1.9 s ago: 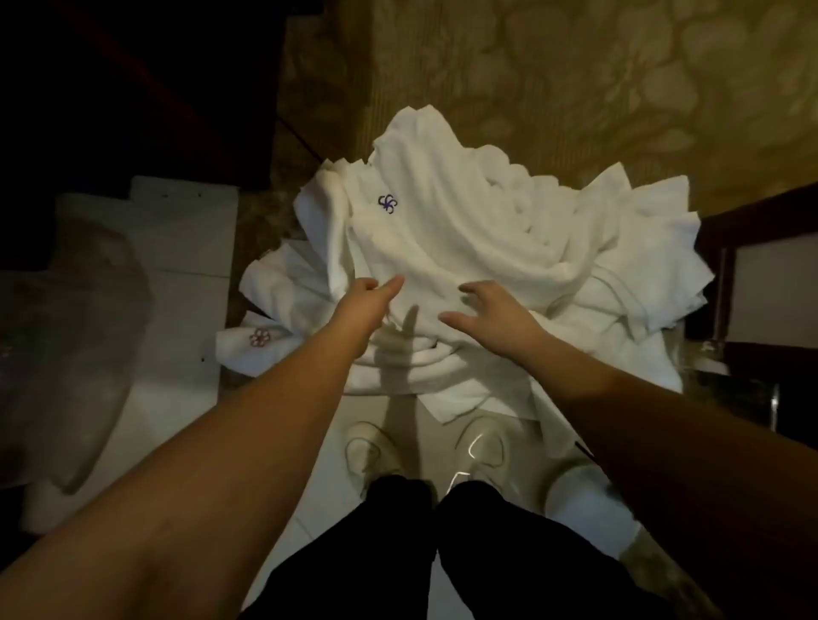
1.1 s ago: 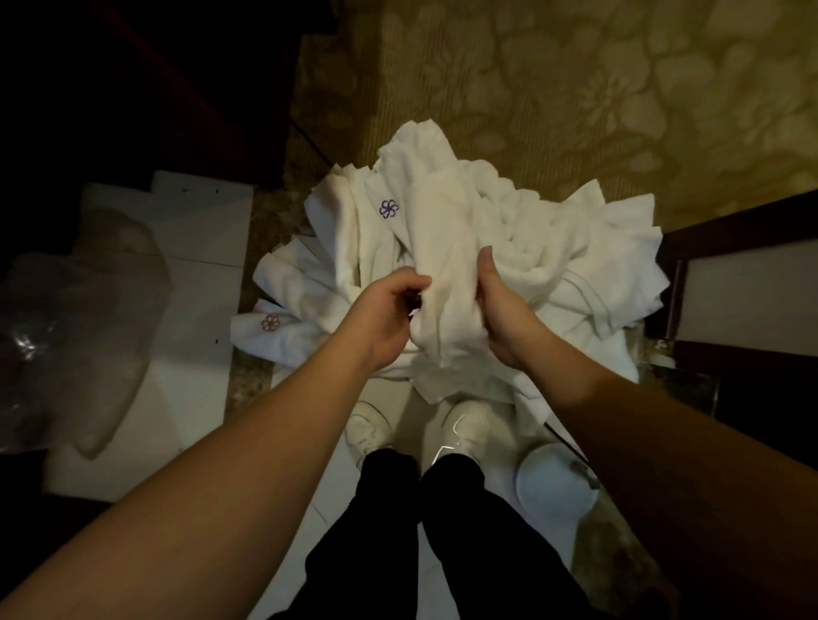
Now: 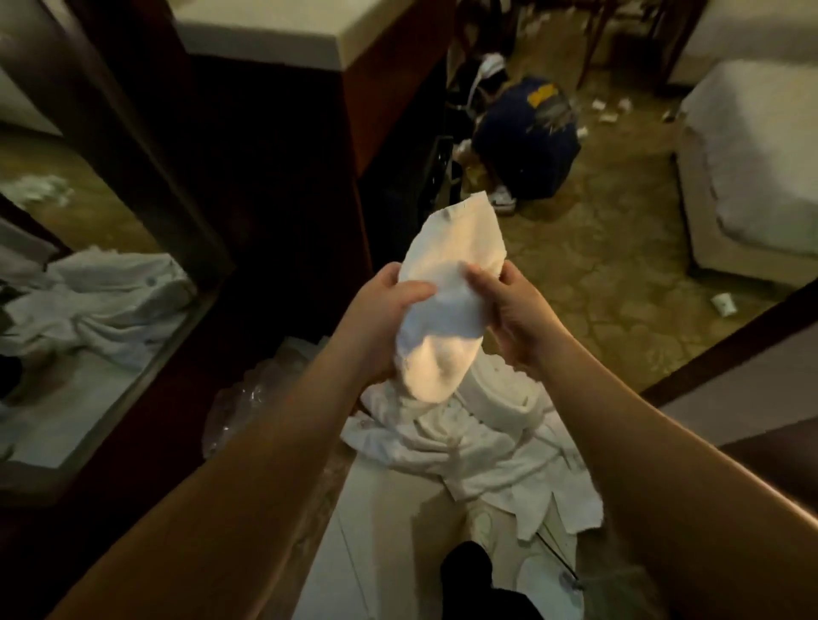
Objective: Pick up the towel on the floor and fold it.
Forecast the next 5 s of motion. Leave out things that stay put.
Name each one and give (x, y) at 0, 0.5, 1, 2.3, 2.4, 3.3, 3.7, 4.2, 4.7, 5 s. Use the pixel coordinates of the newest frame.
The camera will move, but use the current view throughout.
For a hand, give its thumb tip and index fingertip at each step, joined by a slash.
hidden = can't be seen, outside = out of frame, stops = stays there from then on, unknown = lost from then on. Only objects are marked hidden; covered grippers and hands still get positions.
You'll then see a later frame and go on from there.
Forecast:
white hand towel with purple flower: (445, 307) (311, 529) outside hidden hidden hidden hidden hidden hidden hidden
left hand: (433, 290)/(429, 278) (234, 426)/(296, 389) unknown
right hand: (461, 269)/(461, 261) (361, 381)/(356, 339) outside unknown

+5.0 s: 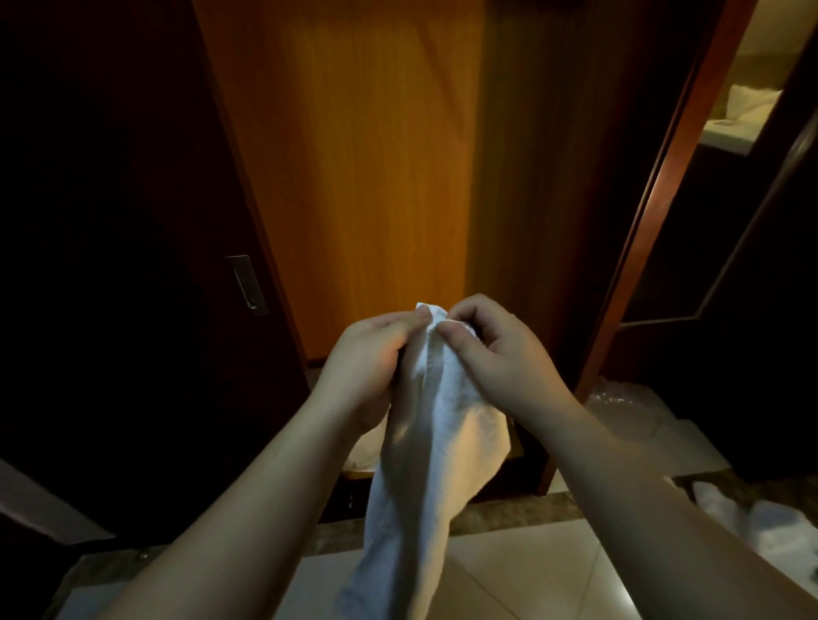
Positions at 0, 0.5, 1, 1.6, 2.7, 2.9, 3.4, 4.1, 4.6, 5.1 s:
white hand towel with purple flower: (428, 460) (465, 442) (469, 443) (409, 425) (415, 388) (421, 398) (439, 400) (399, 426) (422, 447) (432, 461)
left hand: (425, 315)/(442, 329) (437, 295)/(464, 293) (444, 287)/(472, 274) (378, 260)/(398, 264) (322, 272)/(339, 272) (319, 264)/(336, 267) (318, 254)/(338, 267) (338, 301)/(351, 303) (358, 343)/(377, 343) (401, 362)/(419, 377)
right hand: (435, 320)/(434, 324) (448, 281)/(446, 291) (454, 265)/(459, 276) (416, 309)/(420, 313) (499, 270)/(502, 254) (509, 253)/(504, 249) (532, 231)/(524, 228) (494, 288)/(461, 294) (491, 316)/(466, 322) (474, 362)/(470, 358)

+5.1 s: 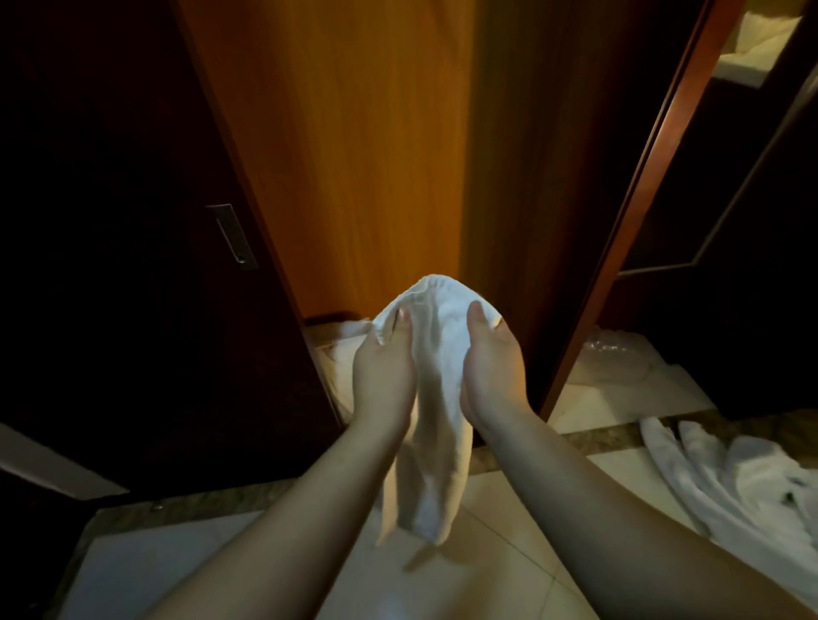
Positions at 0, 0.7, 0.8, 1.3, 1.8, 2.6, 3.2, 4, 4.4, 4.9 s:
white hand towel with purple flower: (435, 403) (441, 381) (444, 381) (443, 361) (438, 336) (425, 369) (385, 317) (382, 284) (407, 321) (437, 345)
left hand: (401, 304)/(419, 320) (413, 275)/(425, 272) (430, 280)/(442, 276) (442, 261)/(450, 228) (450, 232)/(412, 177) (409, 233)/(419, 245) (318, 113)/(327, 155) (329, 62)/(337, 94) (335, 105)/(338, 129) (341, 168)/(368, 192)
right hand: (476, 303)/(471, 301) (471, 271)/(456, 274) (463, 269)/(442, 272) (479, 233)/(431, 241) (433, 218)/(413, 197) (448, 132)/(427, 221) (426, 277)/(415, 292) (422, 264)/(427, 274) (408, 336)/(400, 338) (467, 328)/(432, 327)

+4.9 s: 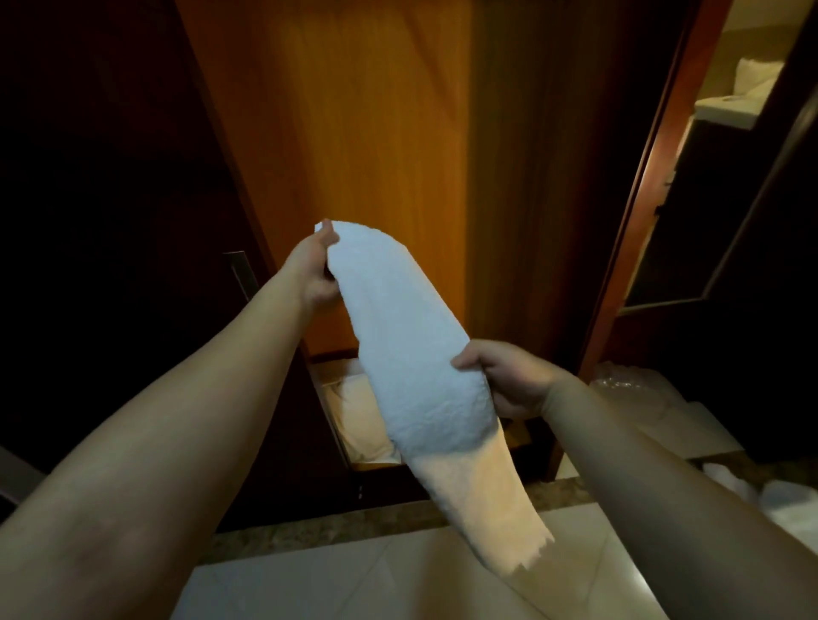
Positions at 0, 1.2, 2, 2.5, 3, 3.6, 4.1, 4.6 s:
white hand towel with purple flower: (426, 384) (460, 337) (409, 165) (363, 103) outside outside outside outside
left hand: (338, 222)/(363, 242) (419, 275)/(408, 283) unknown
right hand: (450, 368)/(420, 366) (478, 243)/(453, 252) (453, 16)/(434, 54) outside/(402, 17) outside outside outside outside

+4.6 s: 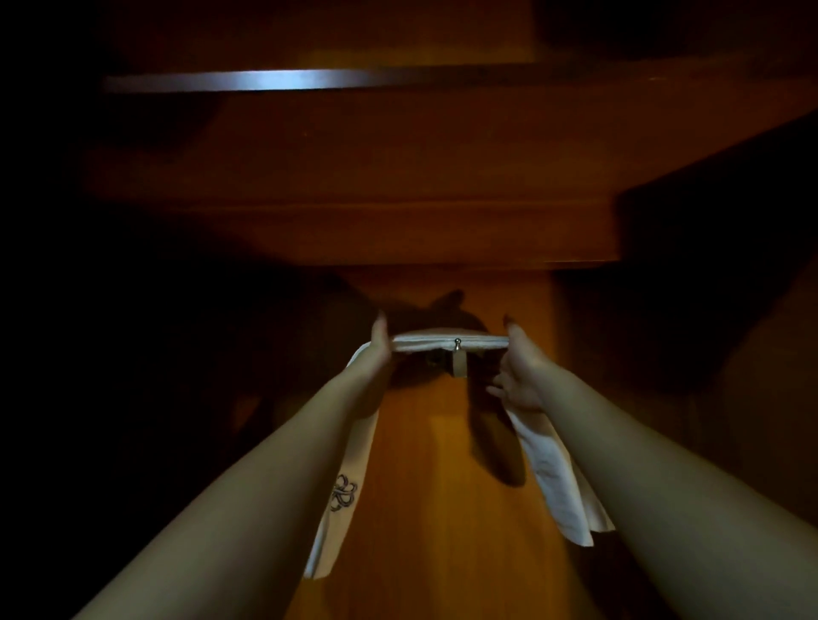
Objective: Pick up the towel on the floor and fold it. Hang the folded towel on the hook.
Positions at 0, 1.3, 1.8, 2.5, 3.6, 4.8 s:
white hand towel with purple flower: (445, 343) (440, 495) stops
left hand: (382, 311)/(401, 341) outside unknown
right hand: (506, 320)/(484, 346) outside unknown

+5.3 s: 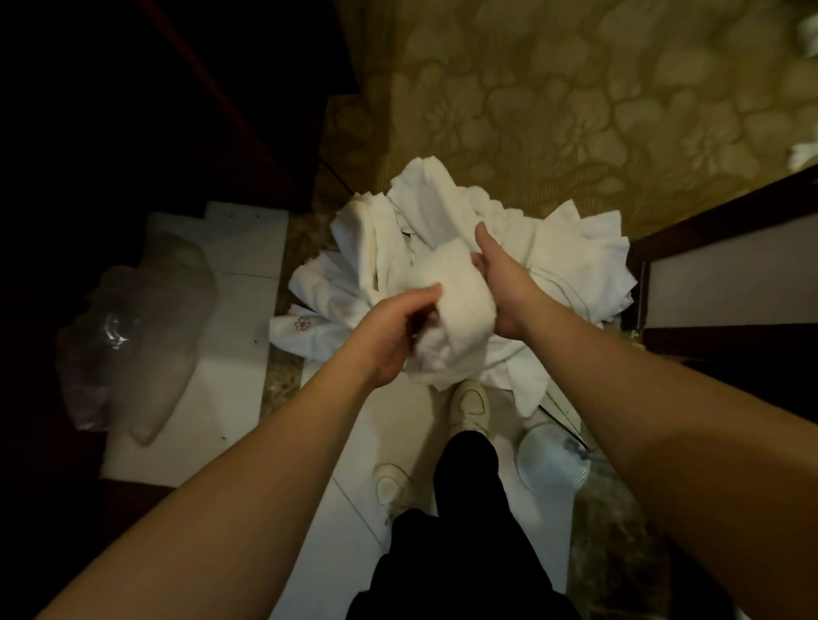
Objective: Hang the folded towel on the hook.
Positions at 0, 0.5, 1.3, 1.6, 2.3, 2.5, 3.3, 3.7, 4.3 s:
white hand towel with purple flower: (450, 307) (375, 259) hidden hidden hidden hidden hidden hidden hidden
left hand: (446, 289)/(443, 306) (203, 171)/(238, 153) unknown
right hand: (475, 228)/(437, 259) (463, 35)/(316, 167) unknown

